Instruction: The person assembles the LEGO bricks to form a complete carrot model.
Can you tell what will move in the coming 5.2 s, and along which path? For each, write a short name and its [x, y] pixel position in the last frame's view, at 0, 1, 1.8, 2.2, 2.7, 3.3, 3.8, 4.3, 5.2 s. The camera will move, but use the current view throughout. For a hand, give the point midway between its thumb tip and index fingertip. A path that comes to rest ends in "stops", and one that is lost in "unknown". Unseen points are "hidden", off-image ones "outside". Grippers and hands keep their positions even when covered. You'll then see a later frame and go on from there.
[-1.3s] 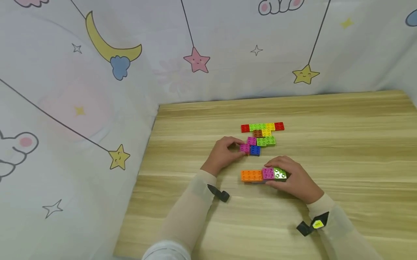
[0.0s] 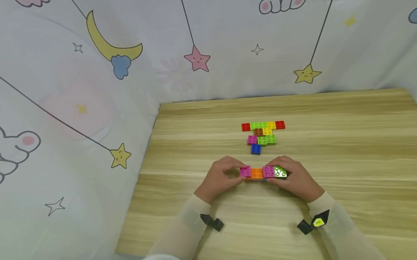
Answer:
blue square LEGO brick: [255, 149] [255, 149] [255, 149] [255, 149] [255, 149] [256, 150] [256, 150] [256, 154] [259, 171]
left hand: [242, 172] [243, 173] [245, 174] [245, 172] [238, 152] [251, 148] [251, 151] [251, 154] [255, 173]

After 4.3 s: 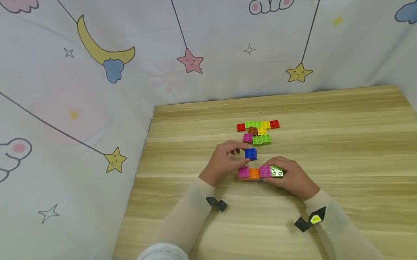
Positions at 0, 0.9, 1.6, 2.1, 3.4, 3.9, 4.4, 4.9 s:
blue square LEGO brick: [251, 154] [254, 171] [255, 172] [255, 172] [251, 171] stops
lime green square LEGO brick: [267, 139] [267, 139] [267, 139] [267, 139] [267, 139] [266, 140] [268, 139] [270, 152]
left hand: [246, 154] [250, 173] [250, 174] [250, 174] [246, 174] [246, 173] stops
right hand: [257, 174] [257, 174] [257, 174] [257, 174] [266, 141] [262, 140] [264, 140] [266, 152]

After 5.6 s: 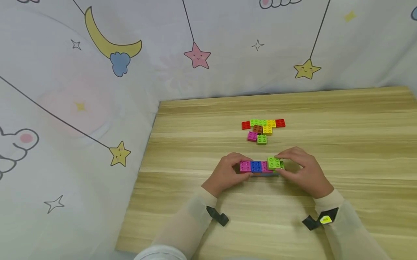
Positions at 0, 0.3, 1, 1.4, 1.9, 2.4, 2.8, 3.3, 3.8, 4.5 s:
left hand: [249, 168] [249, 168] [249, 169] [249, 169] [249, 169] [249, 168] [247, 163] [242, 140] [247, 137] [247, 139]

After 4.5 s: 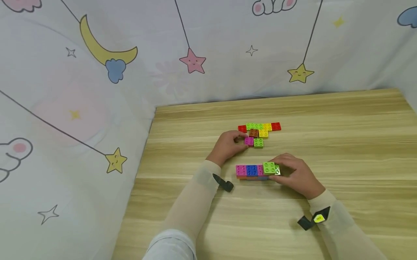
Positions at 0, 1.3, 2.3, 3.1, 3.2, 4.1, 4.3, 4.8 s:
pink square LEGO brick: [249, 142] [257, 168] stops
left hand: [244, 142] [252, 169] [254, 171] [254, 171] [254, 171] [241, 154] [243, 149] [252, 145]

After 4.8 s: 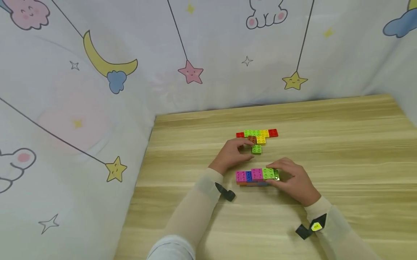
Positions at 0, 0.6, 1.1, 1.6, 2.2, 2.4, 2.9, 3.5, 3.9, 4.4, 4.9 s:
lime green square LEGO brick: [257, 149] [256, 149] [242, 154] [244, 173] stops
left hand: [250, 151] [251, 150] [238, 155] [239, 174] [240, 177] stops

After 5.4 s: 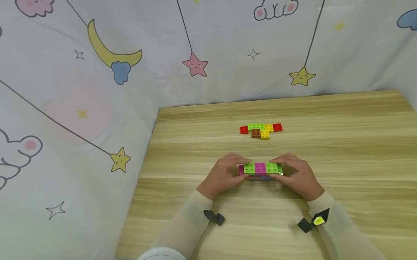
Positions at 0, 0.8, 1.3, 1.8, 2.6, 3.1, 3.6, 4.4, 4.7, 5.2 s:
yellow square LEGO brick: [265, 134] [265, 134] [265, 135] [273, 136] [263, 161] stops
left hand: [246, 169] [242, 168] [242, 169] [241, 167] [241, 166] [241, 166] [241, 166] [241, 166] [236, 158] [243, 135]
right hand: [265, 169] [265, 138] [261, 137] [268, 137] [259, 163] [259, 164] [258, 164] [259, 163] [263, 164] [264, 166]

